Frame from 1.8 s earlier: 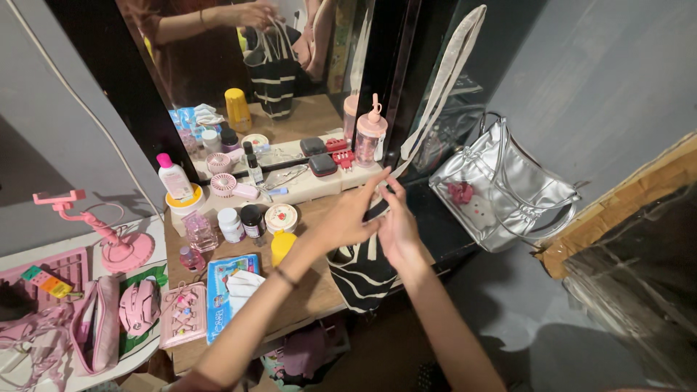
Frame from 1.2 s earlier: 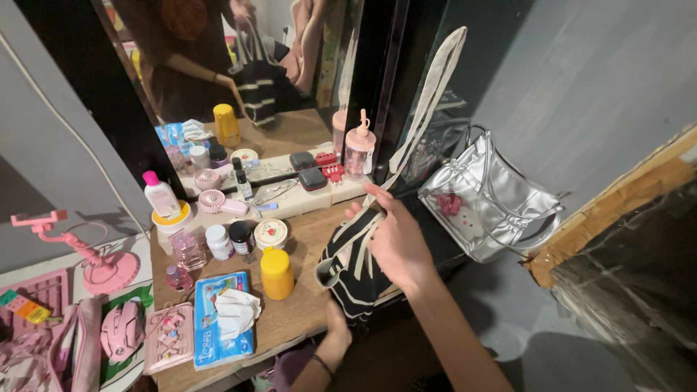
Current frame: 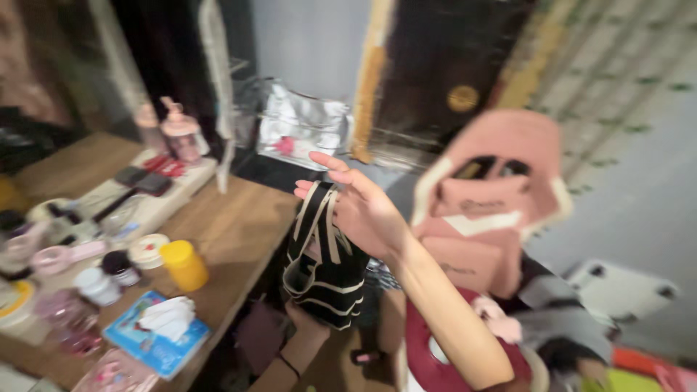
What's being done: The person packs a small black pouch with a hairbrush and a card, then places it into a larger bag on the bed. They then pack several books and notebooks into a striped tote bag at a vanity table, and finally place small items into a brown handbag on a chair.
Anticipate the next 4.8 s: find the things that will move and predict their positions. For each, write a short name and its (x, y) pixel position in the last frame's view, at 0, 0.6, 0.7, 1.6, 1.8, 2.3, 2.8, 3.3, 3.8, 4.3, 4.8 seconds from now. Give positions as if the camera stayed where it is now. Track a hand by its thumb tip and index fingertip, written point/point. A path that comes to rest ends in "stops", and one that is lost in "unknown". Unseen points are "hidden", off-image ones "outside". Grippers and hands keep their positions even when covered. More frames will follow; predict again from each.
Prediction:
black and white striped knit bag: (323, 270) outside outside hidden hidden hidden hidden hidden hidden hidden hidden
left hand: (294, 291)/(313, 269) outside outside unknown
right hand: (338, 173)/(311, 156) outside outside unknown

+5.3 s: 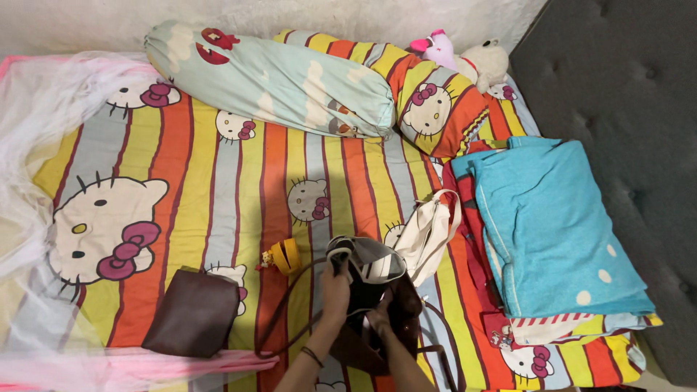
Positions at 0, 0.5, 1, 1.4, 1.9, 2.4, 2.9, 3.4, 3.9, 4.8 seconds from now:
left hand: (343, 259)/(343, 262) (347, 259)/(347, 255) (352, 249)/(359, 245) (345, 249)/(355, 249) (351, 249)/(357, 246) (340, 251)/(350, 249) (364, 259)/(358, 247) (363, 310)/(371, 288) (343, 334)/(355, 299) (330, 304)/(325, 292)
right hand: (372, 301)/(377, 303) (372, 300)/(379, 303) (398, 281)/(411, 264) (344, 308)/(360, 295) (344, 315)/(352, 310) (369, 312)/(398, 287) (380, 310)/(400, 275) (373, 296)/(380, 271) (383, 261)/(395, 241) (409, 326)/(421, 304)

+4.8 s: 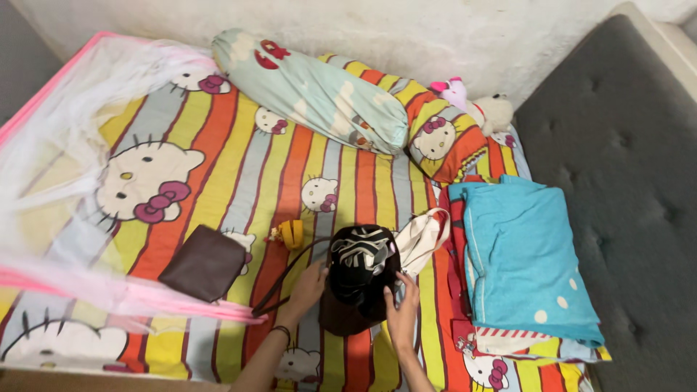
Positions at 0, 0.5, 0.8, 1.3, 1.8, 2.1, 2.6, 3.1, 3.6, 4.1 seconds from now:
dark brown zip pouch: (204, 264) (204, 264) (204, 264) (204, 264) (204, 264) (221, 259) (236, 250) (239, 243) (228, 234) (221, 233)
left hand: (326, 269)/(323, 260) (290, 281)/(285, 262) (243, 298)/(240, 284) (229, 292)/(226, 279) (269, 277)/(266, 267) (185, 312)/(180, 297) outside outside (139, 339)/(132, 330) (199, 289)/(192, 275)
right hand: (387, 289)/(400, 275) (329, 278)/(338, 253) (309, 284)/(316, 257) (292, 271)/(303, 244) (286, 236)/(300, 219) (230, 250)/(233, 222) (204, 270)/(218, 258) (238, 251)/(232, 257) (243, 246)/(240, 251) (226, 227)/(237, 227)

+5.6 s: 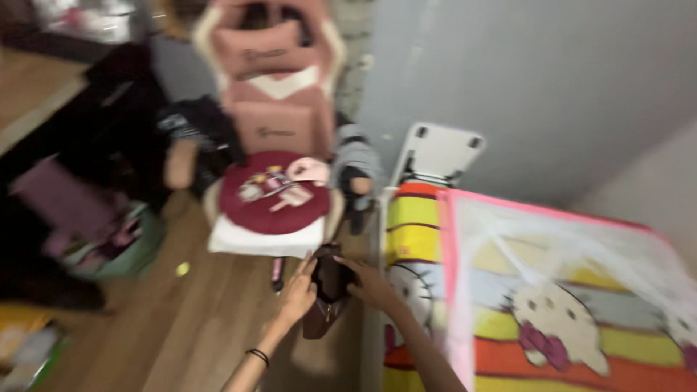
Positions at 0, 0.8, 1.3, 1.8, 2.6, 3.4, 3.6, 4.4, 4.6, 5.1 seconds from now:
dark brown zip pouch: (328, 289) (220, 228) (223, 217) (222, 214) (243, 201) stops
small compact mirror: (252, 193) (252, 193) (256, 195) (267, 188) hidden hidden hidden hidden hidden hidden
pink hand mirror: (293, 197) (293, 197) (293, 197) (293, 197) (293, 197) (297, 202) (302, 198) (261, 185) (256, 187) (255, 179)
left hand: (310, 285)/(314, 258) (225, 220)/(219, 203) (235, 208)/(225, 190) (237, 206)/(226, 189) (256, 196)/(248, 184) (257, 196)/(252, 180) (258, 198)/(253, 181) (256, 200)/(253, 180) (255, 201)/(251, 180) (250, 196)/(244, 177)
right hand: (350, 290)/(337, 256) (237, 219)/(237, 202) (255, 204)/(265, 188) (267, 190)/(276, 188) (260, 199)/(261, 188) (286, 217)/(300, 211) (292, 217)/(307, 213) (281, 188)/(277, 187) (255, 190)/(254, 190) (295, 188)/(293, 187)

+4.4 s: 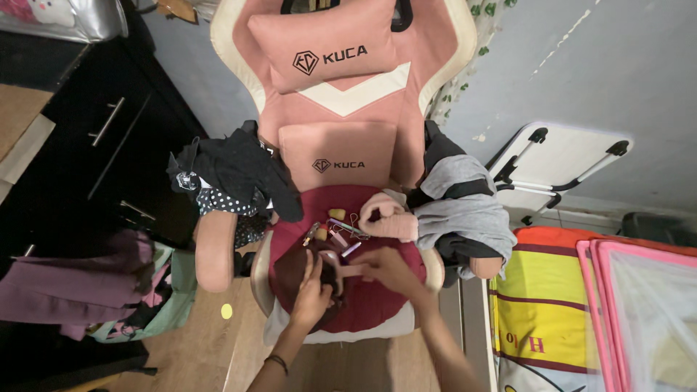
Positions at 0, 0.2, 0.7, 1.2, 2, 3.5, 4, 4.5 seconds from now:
dark brown zip pouch: (307, 279) (307, 277) (310, 271) (310, 264) (318, 273) (317, 273) (313, 278) (313, 280)
pink hand mirror: (335, 270) (327, 270) (325, 260) (326, 256) hidden (332, 262) (325, 262) (325, 259)
pink lip gloss tube: (339, 238) (339, 238) (339, 238) (339, 238) (339, 238) (348, 231) (349, 237) (337, 262)
left hand: (326, 287)/(319, 253) (325, 286)/(316, 253) (318, 280)/(308, 250) (321, 277)/(310, 245) (334, 281)/(323, 250) (328, 286)/(306, 252) stops
right hand: (362, 269)/(354, 264) (324, 269)/(322, 266) (376, 255)/(370, 251) (340, 241)/(344, 244) (341, 267)/(346, 247) (352, 236)/(358, 229) (350, 234)/(355, 239) (333, 275)/(332, 264)

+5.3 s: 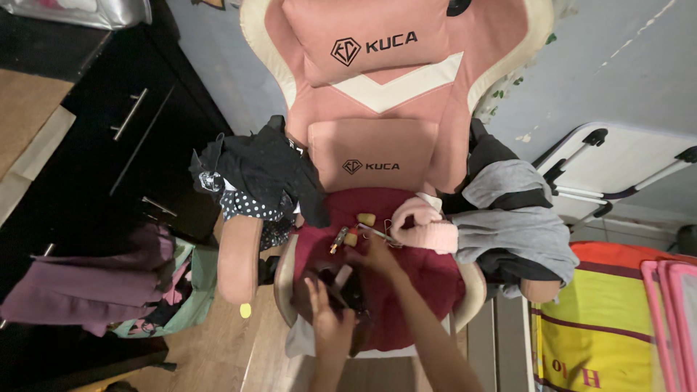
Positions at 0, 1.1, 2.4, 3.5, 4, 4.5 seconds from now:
dark red lip tint: (354, 256) (365, 261) (341, 283) hidden hidden hidden
small clear bottle with gold cap: (339, 238) (339, 238) (339, 238) (343, 237) (365, 242) (380, 244)
right hand: (353, 249)/(360, 231) (363, 276)/(363, 248) (342, 286)/(338, 275) (332, 247)/(331, 233) (379, 235)/(371, 228) (390, 225)/(368, 208)

